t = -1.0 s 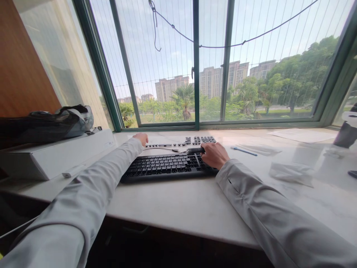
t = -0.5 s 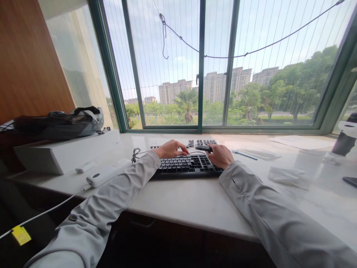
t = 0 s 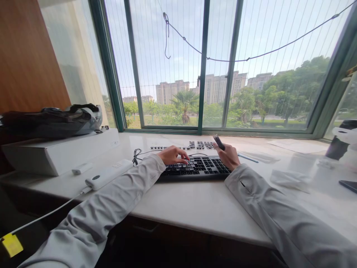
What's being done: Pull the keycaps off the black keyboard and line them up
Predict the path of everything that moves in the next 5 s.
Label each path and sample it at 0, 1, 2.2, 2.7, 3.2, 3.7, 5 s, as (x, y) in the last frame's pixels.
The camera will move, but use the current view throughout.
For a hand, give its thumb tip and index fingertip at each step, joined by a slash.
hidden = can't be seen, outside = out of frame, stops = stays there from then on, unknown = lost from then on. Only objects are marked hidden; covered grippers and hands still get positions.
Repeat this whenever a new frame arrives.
black keycap puller brush: (220, 144) (207, 144) (205, 148) (199, 147) (200, 150) (203, 148) (201, 151)
black keycap: hidden hidden hidden hidden hidden (193, 162) (183, 151)
left hand: (189, 164)/(190, 161) (191, 167)/(192, 165) (191, 169)/(191, 165) (191, 171)/(190, 167) (191, 171)/(190, 167) (192, 163)/(190, 160) (185, 152)/(185, 151)
right hand: (214, 143)/(217, 154) (198, 138)/(204, 151) (197, 141)/(198, 154) (189, 147)/(196, 156) (189, 151)/(194, 160) (195, 146)/(199, 156) (200, 153)/(202, 156)

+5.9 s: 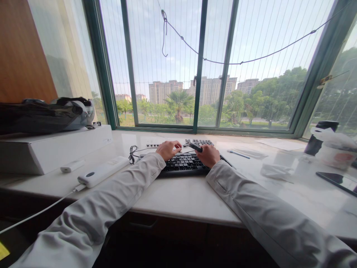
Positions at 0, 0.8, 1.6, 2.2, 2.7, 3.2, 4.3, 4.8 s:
left hand: (181, 149)/(181, 147) (181, 148)/(182, 145) (183, 150)/(182, 149) (184, 150)/(181, 149) (181, 152)/(180, 148) (180, 151)/(179, 148) (183, 145)/(181, 143) (184, 142)/(182, 142)
right hand: (197, 150)/(198, 154) (197, 150)/(198, 154) (196, 151)/(198, 154) (196, 151)/(197, 155) (196, 154)/(198, 154) (206, 152)/(206, 150) stops

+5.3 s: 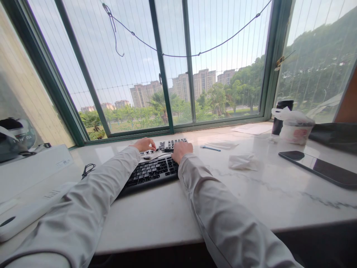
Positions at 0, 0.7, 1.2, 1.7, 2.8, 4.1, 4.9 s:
black keycap puller brush: (169, 150) (169, 151) (169, 151) (169, 151) (167, 150) (171, 139) (158, 150)
left hand: (156, 150)/(155, 150) (155, 151)/(153, 150) (158, 151)/(156, 150) (155, 146)/(155, 147) (150, 157)/(148, 157) (110, 155)/(108, 157) (144, 172)/(145, 171)
right hand: (175, 154)/(175, 150) (175, 154)/(175, 150) (175, 154)/(175, 150) (174, 154)/(175, 150) (172, 153)/(173, 151) (159, 139)/(165, 146) (147, 148)/(152, 156)

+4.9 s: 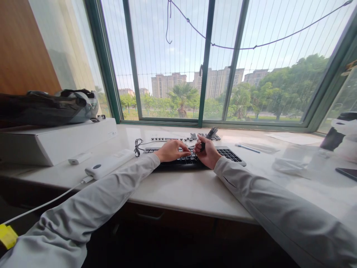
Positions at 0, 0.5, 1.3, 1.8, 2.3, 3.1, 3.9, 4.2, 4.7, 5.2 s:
black keycap puller brush: (208, 138) (207, 138) (201, 136) (199, 134) (199, 135) (205, 135) (210, 133) (198, 144) (193, 145) (194, 149)
left hand: (193, 155)/(190, 154) (193, 156)/(191, 156) (189, 155)/(187, 155) (189, 156)/(186, 156) (189, 156)/(187, 157) (194, 161)/(192, 157) (192, 154)/(190, 151) (190, 146)/(189, 144) (191, 147)/(188, 143) (187, 149)/(188, 145)
right hand: (197, 134)/(202, 142) (195, 134)/(200, 140) (189, 137)/(194, 144) (188, 137)/(192, 144) (189, 136)/(193, 142) (193, 134)/(200, 147) (200, 133)/(207, 143) (199, 146)/(196, 146) (197, 150)/(190, 146) (197, 152)/(189, 147)

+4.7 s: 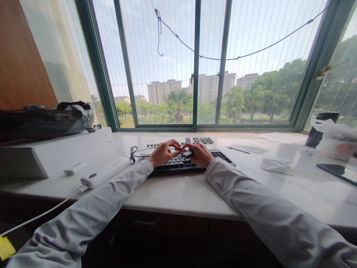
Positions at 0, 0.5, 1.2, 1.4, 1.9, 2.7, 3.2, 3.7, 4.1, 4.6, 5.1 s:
black keycap puller brush: (186, 150) (186, 154) (182, 154) (182, 154) (186, 150) (187, 149) (192, 144) (200, 141) stops
black keycap: (180, 150) (180, 153) (174, 153) (175, 157) (173, 150) (182, 154) (182, 143) (179, 140) (178, 142) hidden hidden
left hand: (183, 152)/(181, 148) (180, 154)/(181, 150) (176, 155)/(174, 154) (178, 160)/(175, 157) (175, 152)/(171, 151) (184, 156)/(180, 154) (183, 144)/(180, 144) (181, 141)/(182, 137) (180, 144)/(181, 139) stops
right hand: (189, 154)/(183, 151) (189, 156)/(182, 151) (188, 157)/(183, 152) (188, 156)/(184, 151) (193, 152)/(190, 149) (194, 151)/(192, 151) (200, 148)/(199, 148) (207, 145)/(207, 146) stops

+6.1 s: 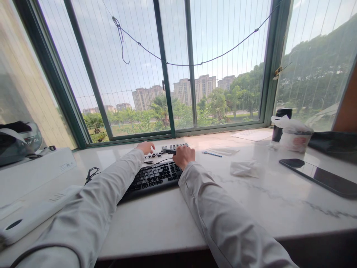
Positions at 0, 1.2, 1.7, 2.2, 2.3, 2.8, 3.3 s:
black keycap puller brush: (171, 151) (159, 152) (152, 157) (149, 158) stops
left hand: (153, 152)/(154, 150) (139, 169)/(143, 169) (143, 177)/(147, 175) (140, 179)/(142, 179) (140, 180)/(142, 179) (139, 179)/(141, 179) (138, 179)/(139, 180)
right hand: (177, 155)/(177, 154) (147, 152)/(152, 163) (141, 151)/(148, 162) (136, 154)/(145, 164) (135, 155)/(144, 165) stops

